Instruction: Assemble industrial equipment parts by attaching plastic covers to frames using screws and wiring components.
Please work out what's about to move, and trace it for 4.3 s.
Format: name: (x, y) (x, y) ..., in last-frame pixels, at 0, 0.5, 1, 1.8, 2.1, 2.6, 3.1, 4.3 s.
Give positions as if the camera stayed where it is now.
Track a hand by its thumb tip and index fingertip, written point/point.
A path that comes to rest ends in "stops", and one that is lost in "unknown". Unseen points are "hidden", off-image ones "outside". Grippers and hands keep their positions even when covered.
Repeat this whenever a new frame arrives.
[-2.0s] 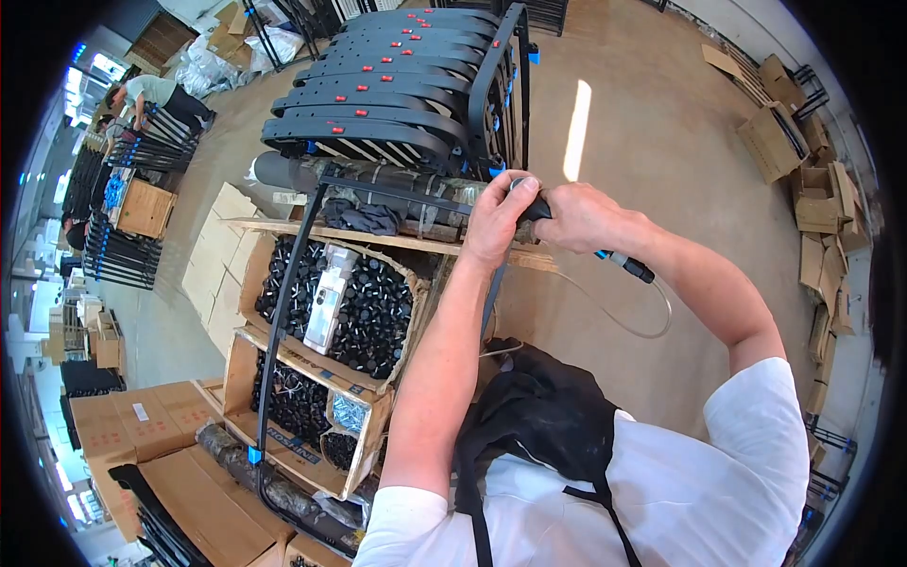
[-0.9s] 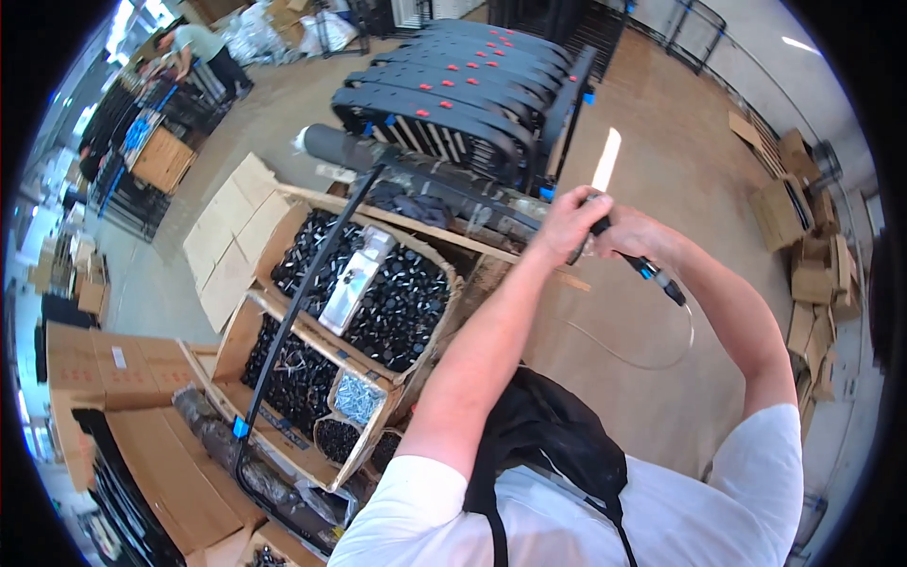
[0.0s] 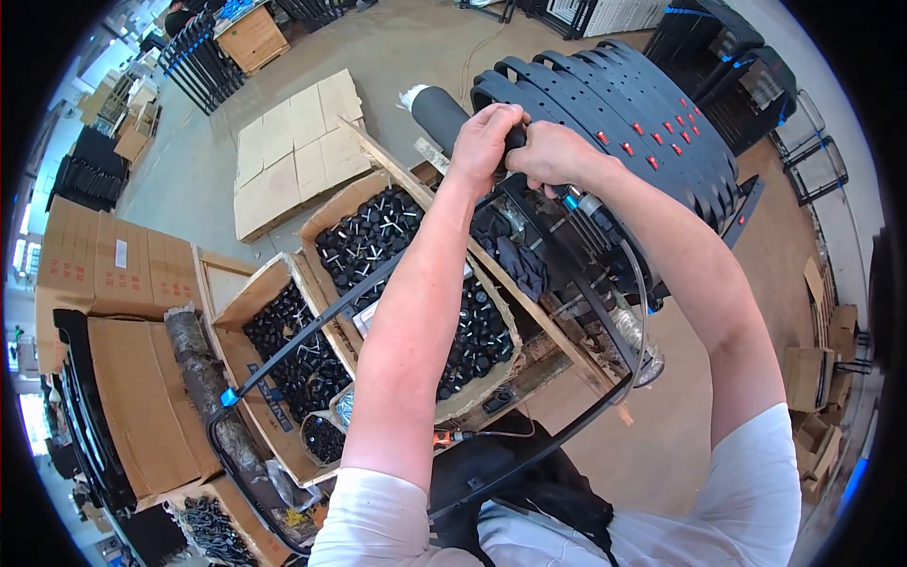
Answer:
black pneumatic drill: (519, 140) (512, 148) (510, 150) (358, 258) (293, 298) (292, 302) (297, 300) (473, 538)
left hand: (515, 108)/(525, 117) (508, 119)/(518, 126) (507, 120)/(519, 131) (342, 226)/(357, 227) (272, 273)/(288, 270) (272, 281)/(288, 278) (273, 279)/(292, 276) (473, 532)/(483, 525)
right hand: (515, 165)/(532, 175) (514, 173)/(534, 188) (508, 179)/(519, 181) (362, 291)/(386, 284) (305, 319)/(326, 316) (304, 324)/(330, 322) (315, 324)/(329, 316) (477, 552)/(507, 545)

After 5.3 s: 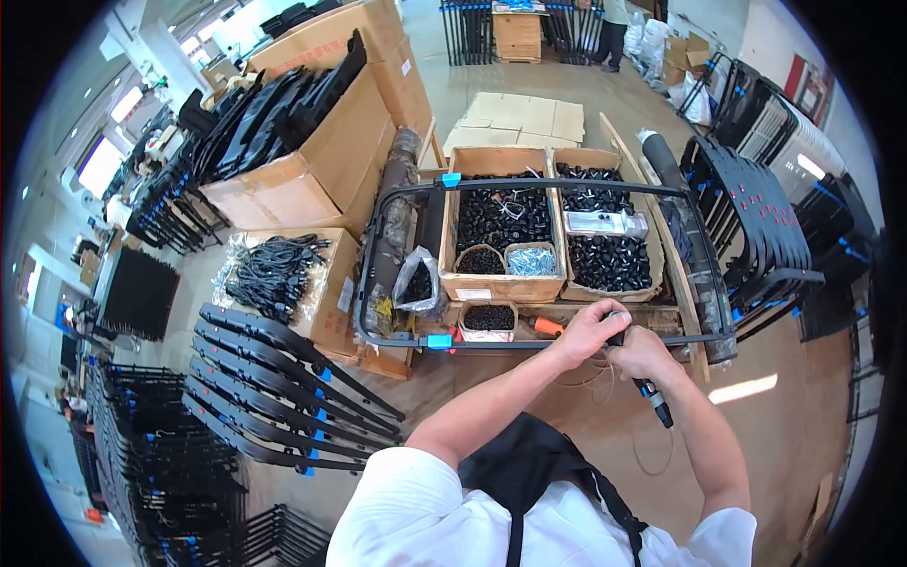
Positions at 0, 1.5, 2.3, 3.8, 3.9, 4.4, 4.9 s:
black pneumatic drill: (616, 337) (453, 249) (458, 245) (467, 248) (469, 249) (472, 245) (472, 241)
left hand: (626, 318)/(629, 321) (449, 225)/(448, 246) (453, 222)/(442, 237) (468, 231)/(451, 239) (470, 230)/(452, 238) (471, 227)/(452, 233) (472, 223)/(453, 227)
right hand: (605, 357)/(619, 350) (457, 264)/(461, 232) (455, 260)/(464, 232) (473, 262)/(478, 236) (474, 264)/(479, 238) (475, 262)/(479, 230) (476, 258)/(479, 230)

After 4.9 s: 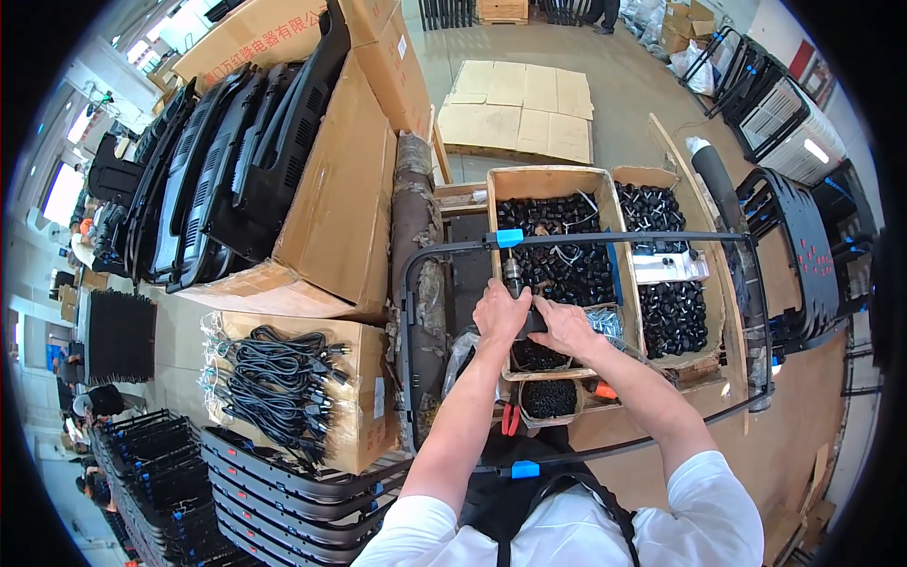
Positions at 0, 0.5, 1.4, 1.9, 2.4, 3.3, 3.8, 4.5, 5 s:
black pneumatic drill: (529, 315) (529, 323) (544, 428) (518, 507) (513, 496) (520, 481) (513, 493) (530, 500) (529, 499)
left hand: (527, 290)/(499, 293) (529, 295)/(500, 297) (537, 409)/(534, 408) (512, 497)/(509, 497) (507, 487)/(502, 490) (513, 475)/(506, 473) (505, 483)/(497, 482) (528, 489)/(520, 491) (525, 488)/(517, 487)
right hand: (537, 338)/(537, 300) (535, 343)/(532, 310) (555, 463)/(555, 433) (527, 532)/(529, 506) (517, 526)/(524, 498) (523, 516)/(521, 494) (517, 522)/(519, 507) (536, 525)/(543, 499) (536, 525)/(543, 497)

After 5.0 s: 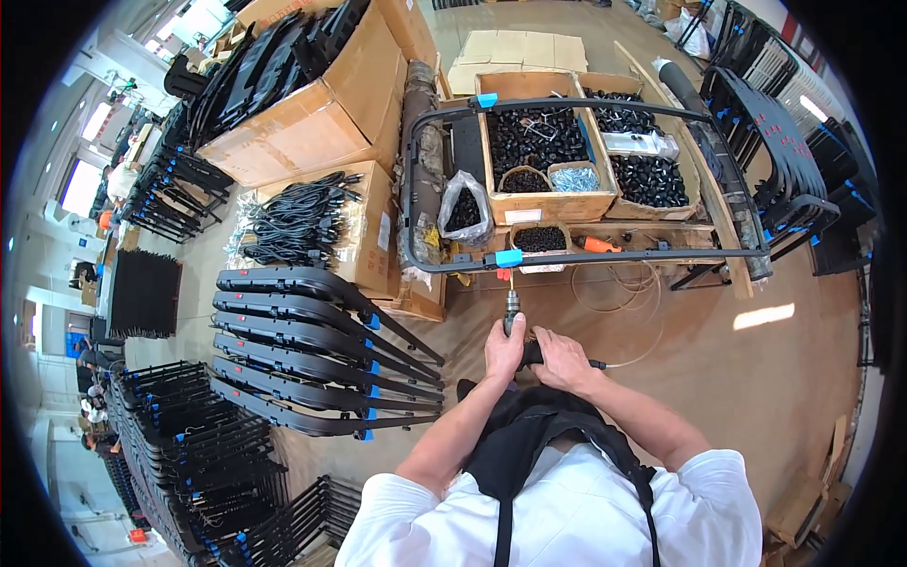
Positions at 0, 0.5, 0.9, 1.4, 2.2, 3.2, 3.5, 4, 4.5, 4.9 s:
black pneumatic drill: (529, 350) (527, 342) (539, 334) (533, 340) (527, 366) (667, 263) (699, 221) stops
black threaded foot knob: hidden hidden hidden hidden hidden hidden (664, 136) (684, 100) (704, 117) (700, 115)
black threaded foot knob: hidden hidden hidden hidden hidden hidden hidden hidden (685, 181) (761, 251)
left hand: (520, 317)/(514, 330) (518, 309)/(514, 323) (527, 302)/(518, 316) (525, 305)/(514, 317) (525, 341)/(520, 355) (658, 220)/(657, 212) (668, 139)/(665, 135) (686, 105)/(686, 98) (702, 118)/(709, 115) (698, 113)/(703, 112)
right hand: (536, 367)/(539, 329) (535, 361)/(538, 320) (540, 356)/(545, 304) (537, 358)/(535, 326) (537, 391)/(541, 358) (678, 274)/(684, 257) (707, 254)/(708, 256) (652, 189)/(653, 188) (690, 185)/(682, 183) (757, 255)/(757, 246)

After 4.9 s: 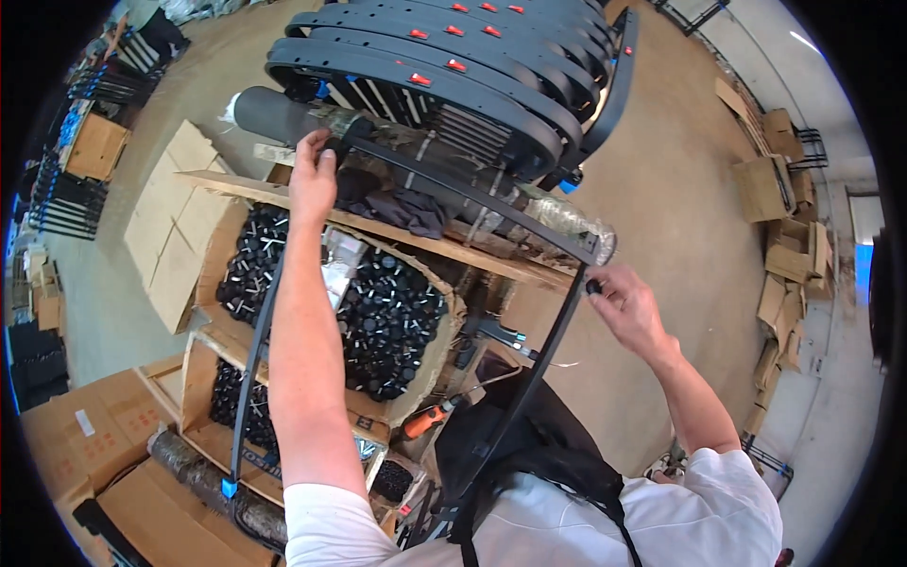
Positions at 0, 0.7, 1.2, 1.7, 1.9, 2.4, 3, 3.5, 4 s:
black threaded foot knob: (594, 286) (598, 276) (598, 264) (600, 270) (599, 261) (596, 276) (602, 273) (594, 270) hidden
left hand: (329, 148)/(332, 132) (342, 144)/(343, 130) (335, 144)/(334, 131) (340, 145)/(338, 131) (338, 144)/(334, 130) (344, 144)/(341, 131) (342, 141)/(340, 127) (372, 142)/(330, 114) (359, 130)/(306, 114)
right hand: (592, 303)/(584, 282) (600, 287)/(596, 271) (590, 270)/(603, 258) (601, 279)/(613, 263) (593, 270)/(603, 253) (592, 277)/(611, 251) (615, 282)/(618, 267) (593, 274)/(614, 277) (592, 271)/(617, 284)

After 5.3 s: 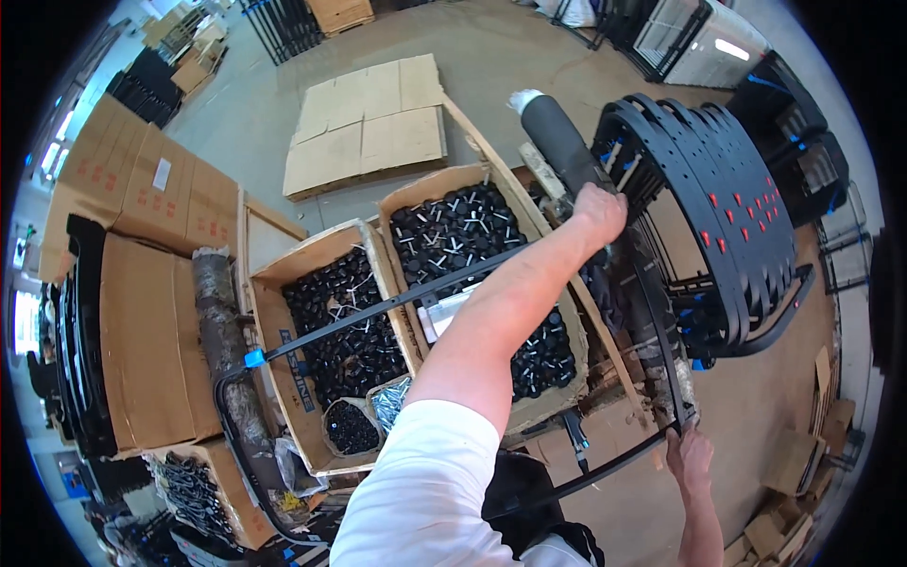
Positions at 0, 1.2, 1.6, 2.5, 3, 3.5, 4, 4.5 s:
black threaded foot knob: hidden (430, 301) (374, 381) (393, 489) (429, 511) (490, 518) hidden hidden
black threaded foot knob: hidden hidden (433, 293) (396, 267) (388, 271) hidden hidden hidden
left hand: (617, 214)/(614, 202) (414, 290)/(419, 303) (373, 384)/(379, 375) (399, 495)/(395, 476) (433, 518)/(425, 500) (492, 528)/(493, 508) (491, 532)/(503, 521) (502, 523)/(511, 513)
right hand: (673, 433)/(684, 434) (444, 331)/(443, 295) (436, 305)/(432, 286) (404, 285)/(408, 268) (388, 284)/(409, 276) (378, 261)/(388, 252) (385, 270)/(392, 255) (384, 278)/(413, 260)

